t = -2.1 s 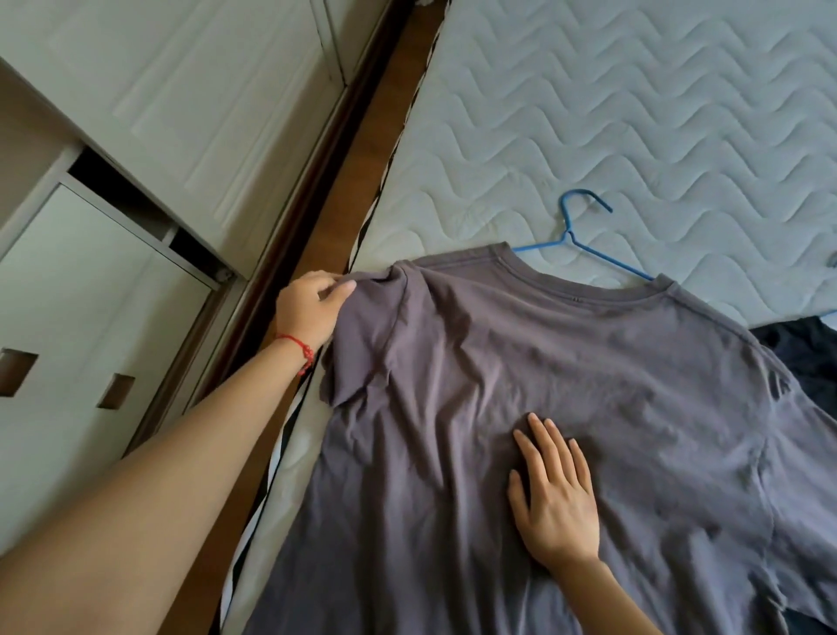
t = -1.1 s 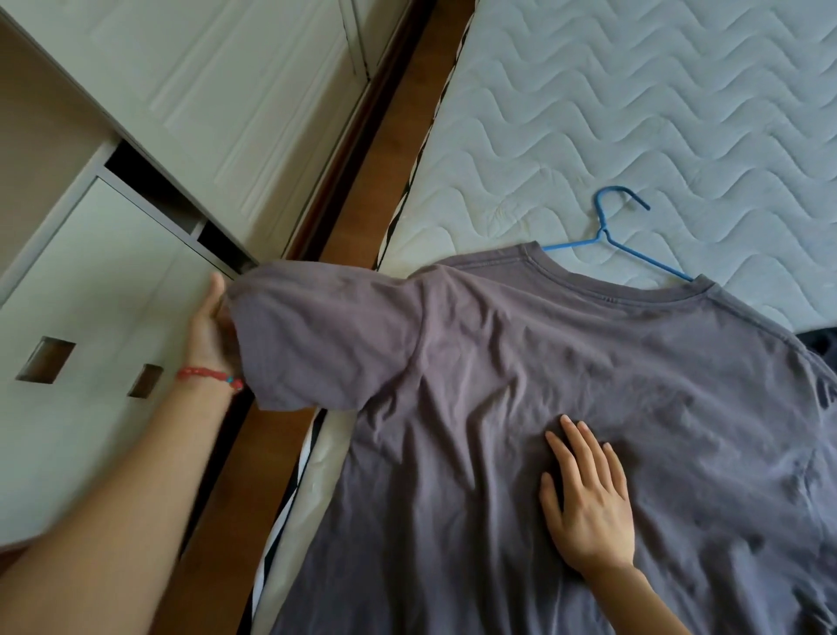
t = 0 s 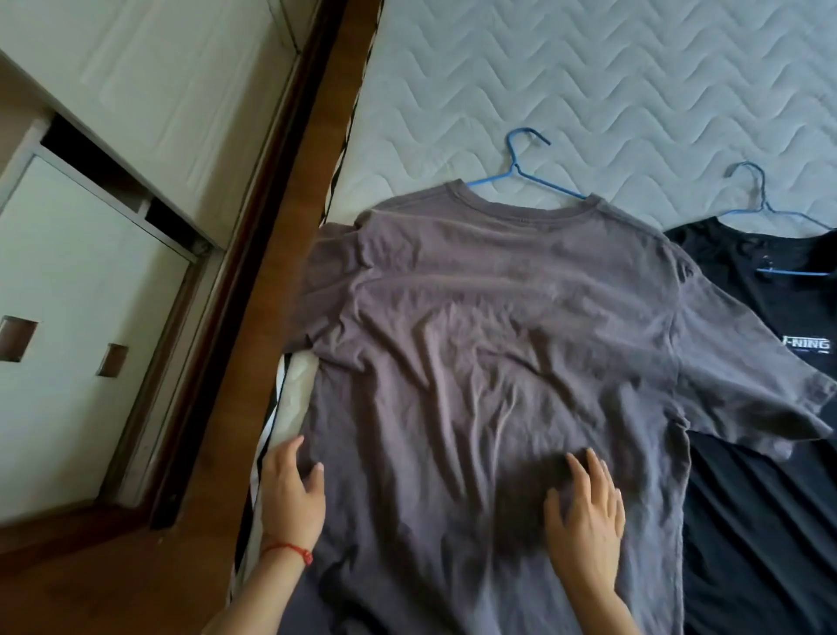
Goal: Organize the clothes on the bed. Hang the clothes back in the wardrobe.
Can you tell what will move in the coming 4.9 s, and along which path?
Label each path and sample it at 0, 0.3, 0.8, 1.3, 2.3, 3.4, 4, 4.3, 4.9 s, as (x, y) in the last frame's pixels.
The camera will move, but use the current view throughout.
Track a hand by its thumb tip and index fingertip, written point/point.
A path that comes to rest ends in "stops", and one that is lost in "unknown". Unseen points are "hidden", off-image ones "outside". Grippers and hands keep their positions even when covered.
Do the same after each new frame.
gray-purple T-shirt on a blue hanger: (504, 399) (497, 423) (494, 450) (493, 453) (484, 374) (484, 361) (584, 384) (577, 362) (587, 370)
black logo T-shirt on a blue hanger: (772, 471) (772, 471) (772, 471) (772, 471) (772, 471) (772, 471) (772, 471) (750, 400) (762, 394)
left hand: (321, 463)/(305, 438) (310, 497)/(292, 485) (271, 594)/(269, 594) outside (465, 269)/(452, 253) (447, 216)/(430, 216) (564, 223)/(555, 214) (547, 217)/(537, 209) (560, 225)/(549, 217)
right hand: (552, 491)/(569, 461) (603, 602)/(631, 567) outside outside (586, 386)/(600, 357) (582, 389)/(595, 357) (810, 293)/(801, 275) outside outside

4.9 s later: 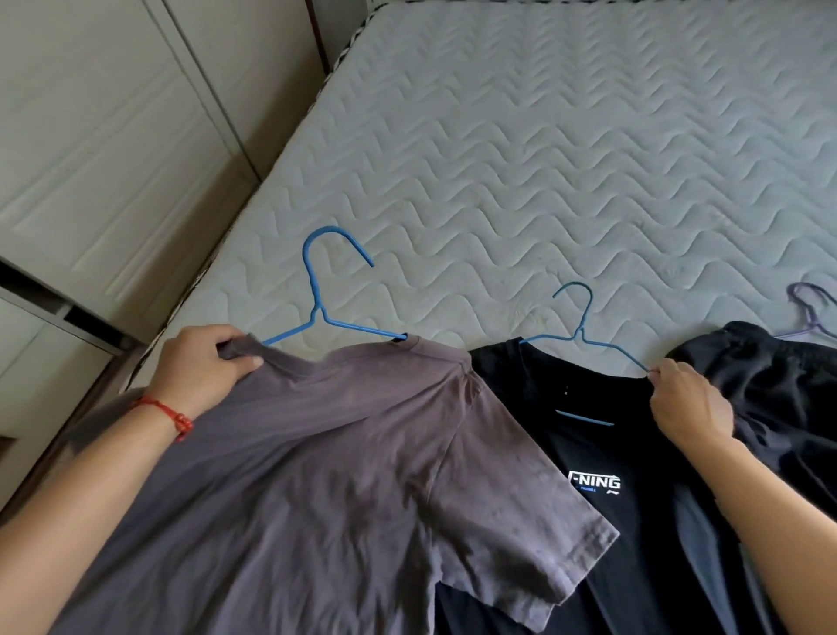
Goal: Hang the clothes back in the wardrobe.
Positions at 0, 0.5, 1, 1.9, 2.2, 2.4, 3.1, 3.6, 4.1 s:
gray-purple T-shirt on a blue hanger: (288, 504) outside hidden hidden hidden hidden hidden hidden hidden
black logo T-shirt on a blue hanger: (634, 530) (630, 606) outside hidden hidden hidden hidden hidden hidden
left hand: (259, 354)/(254, 346) (148, 394)/(148, 405) unknown
right hand: (660, 371)/(663, 376) (655, 398)/(654, 403) unknown

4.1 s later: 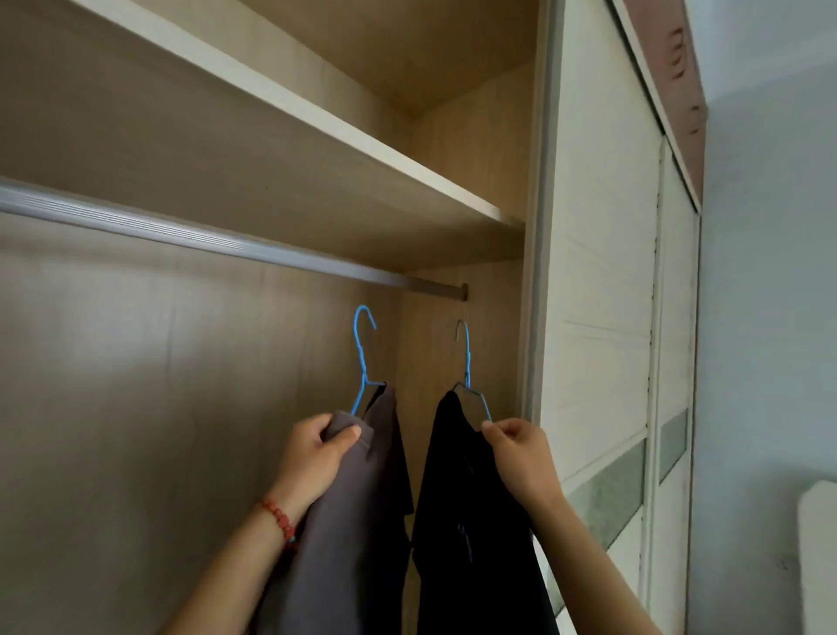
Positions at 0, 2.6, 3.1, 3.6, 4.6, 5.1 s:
black logo T-shirt on a blue hanger: (473, 537) (428, 436) (428, 436) (428, 436) hidden hidden
left hand: (355, 428)/(361, 431) outside unknown
right hand: (486, 420)/(482, 448) outside outside outside unknown

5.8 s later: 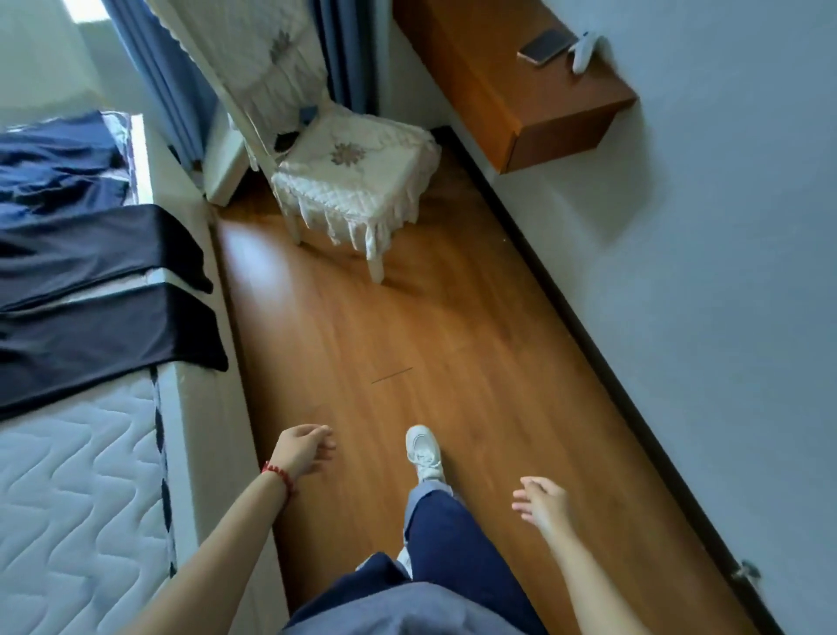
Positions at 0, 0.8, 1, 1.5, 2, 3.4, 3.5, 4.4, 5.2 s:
black trousers on a purple hanger: (92, 301) (92, 301) (92, 301) (92, 301) (92, 301) (11, 348) (14, 355) outside outside
navy shorts on a purple hanger: (59, 168) (59, 168) (59, 168) (59, 168) (59, 168) (32, 206) (36, 210) (21, 203) outside
left hand: (328, 427)/(335, 432) (220, 315)/(226, 312) (180, 264)/(184, 261) (100, 195)/(107, 191) (67, 201)/(71, 190) outside outside outside outside
right hand: (524, 482)/(516, 483) (356, 217)/(354, 222) (310, 185)/(307, 190) (230, 136)/(225, 138) (95, 101)/(94, 102) outside outside outside outside

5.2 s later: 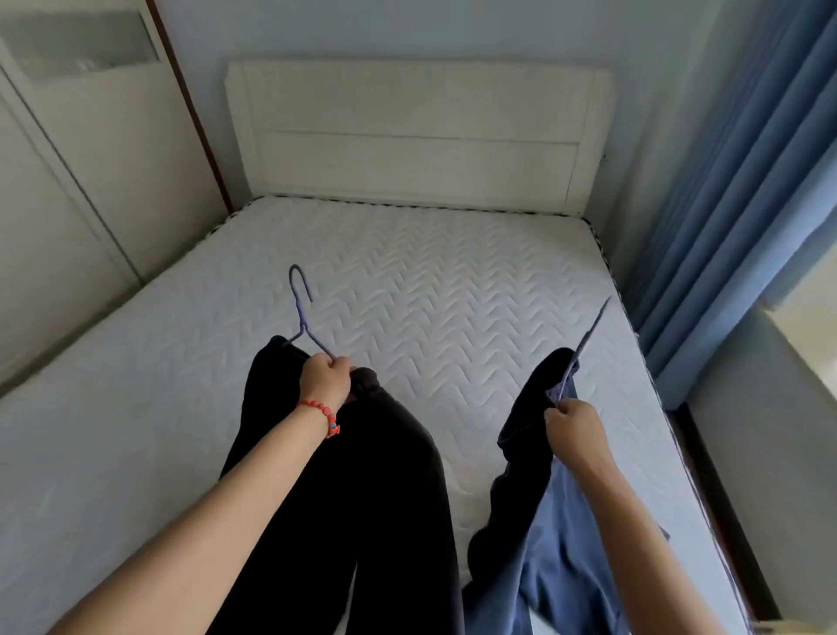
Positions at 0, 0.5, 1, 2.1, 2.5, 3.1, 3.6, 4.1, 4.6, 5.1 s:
black trousers on a purple hanger: (353, 511) (120, 549) outside hidden outside outside outside outside outside outside
navy shorts on a purple hanger: (556, 524) (416, 432) outside hidden outside outside outside outside outside outside
left hand: (344, 360)/(354, 374) outside unknown
right hand: (555, 416)/(557, 425) (398, 309)/(387, 327) outside unknown

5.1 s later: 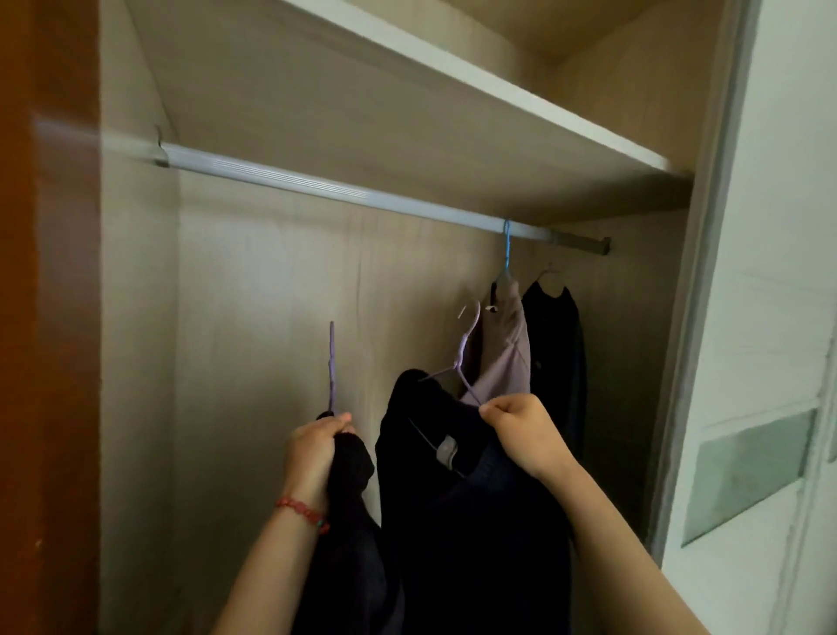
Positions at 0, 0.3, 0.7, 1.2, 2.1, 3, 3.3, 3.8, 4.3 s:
black trousers on a purple hanger: (347, 550) (349, 467) (339, 407) (313, 387) (304, 346) (306, 358) (294, 377) (257, 377) (239, 379)
navy shorts on a purple hanger: (477, 524) (478, 435) (446, 381) (428, 361) (416, 346) (418, 357) (415, 365) (397, 362) (371, 368)
left hand: (354, 419)/(355, 424) (357, 354)/(360, 358) (354, 284)/(356, 285) (326, 286)/(326, 289) (314, 234)/(307, 239) (319, 238)/(320, 244) (310, 254)/(307, 260) (276, 247)/(276, 252) (264, 245)/(257, 252)
right hand: (481, 407)/(499, 427) (470, 329)/(496, 340) (451, 266)/(457, 285) (433, 256)/(448, 257) (425, 268)/(438, 267) (427, 276)/(440, 281) (425, 275)/(432, 286) (407, 279)/(413, 288) (396, 270)/(411, 282)

